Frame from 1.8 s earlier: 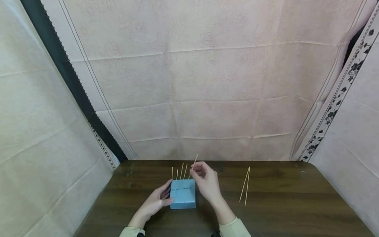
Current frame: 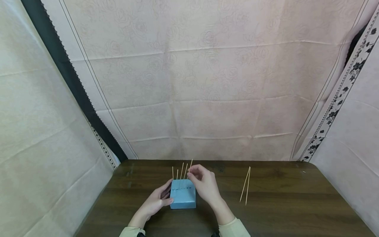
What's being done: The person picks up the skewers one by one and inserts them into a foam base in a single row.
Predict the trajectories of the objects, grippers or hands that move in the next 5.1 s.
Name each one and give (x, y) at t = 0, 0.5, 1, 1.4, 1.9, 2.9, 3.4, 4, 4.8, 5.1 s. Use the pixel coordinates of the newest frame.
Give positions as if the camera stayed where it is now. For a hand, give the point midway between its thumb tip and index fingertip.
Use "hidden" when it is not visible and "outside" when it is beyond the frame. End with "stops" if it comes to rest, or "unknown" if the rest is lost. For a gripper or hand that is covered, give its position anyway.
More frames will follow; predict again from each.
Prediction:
right hand: (187, 173) (186, 174) (185, 176) (185, 176) (185, 176) (185, 175) (186, 175) (189, 174) (235, 177) (247, 180)

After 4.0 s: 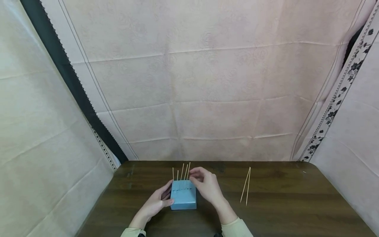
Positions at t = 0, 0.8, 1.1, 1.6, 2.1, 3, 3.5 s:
bamboo skewer: (248, 186) (248, 186) (248, 186) (247, 187) (248, 188) (275, 202) (276, 203)
right hand: (189, 175) (235, 177) (247, 180) (247, 182) (248, 183) (272, 197) (274, 197)

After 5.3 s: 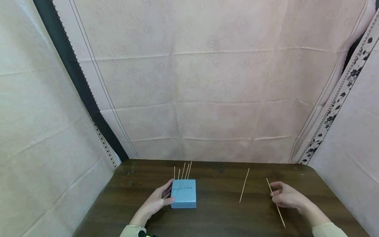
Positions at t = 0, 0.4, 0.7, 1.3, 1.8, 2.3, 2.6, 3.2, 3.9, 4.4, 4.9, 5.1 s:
bamboo skewer: (276, 203) (264, 192) (246, 186) (222, 175) (211, 170) (205, 169) (205, 168) (202, 169) (199, 170) (198, 170) stops
right hand: (270, 191) (258, 181) (242, 174) (223, 168) (211, 166) (207, 163) (206, 163) (201, 164) (197, 166) (197, 167) (194, 169) (193, 170)

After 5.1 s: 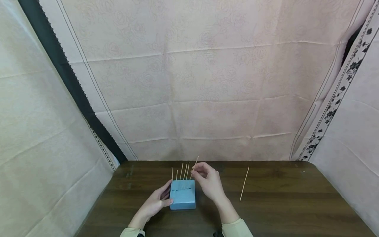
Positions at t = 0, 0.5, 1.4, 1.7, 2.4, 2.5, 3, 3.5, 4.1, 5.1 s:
right hand: (191, 170) (190, 172) (188, 174) (188, 176) (187, 177) (187, 177) (188, 175) (192, 174) (222, 178) (244, 181)

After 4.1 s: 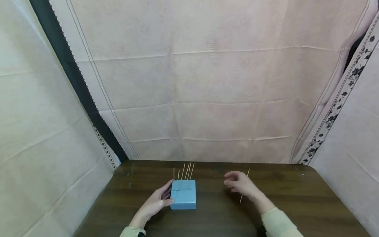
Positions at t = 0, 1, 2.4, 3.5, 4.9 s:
bamboo skewer: (245, 186) (246, 187) (252, 191) (252, 191) (230, 185)
right hand: (223, 179) (245, 183) (249, 186) (248, 184) (227, 178)

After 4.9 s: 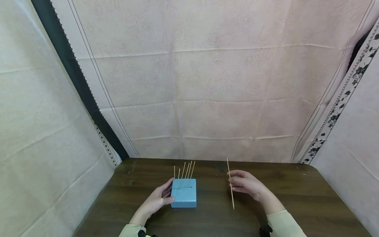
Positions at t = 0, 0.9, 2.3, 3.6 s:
bamboo skewer: (230, 184) (213, 179) (204, 171) (198, 173)
right hand: (227, 177) (213, 174) (203, 168) (195, 172)

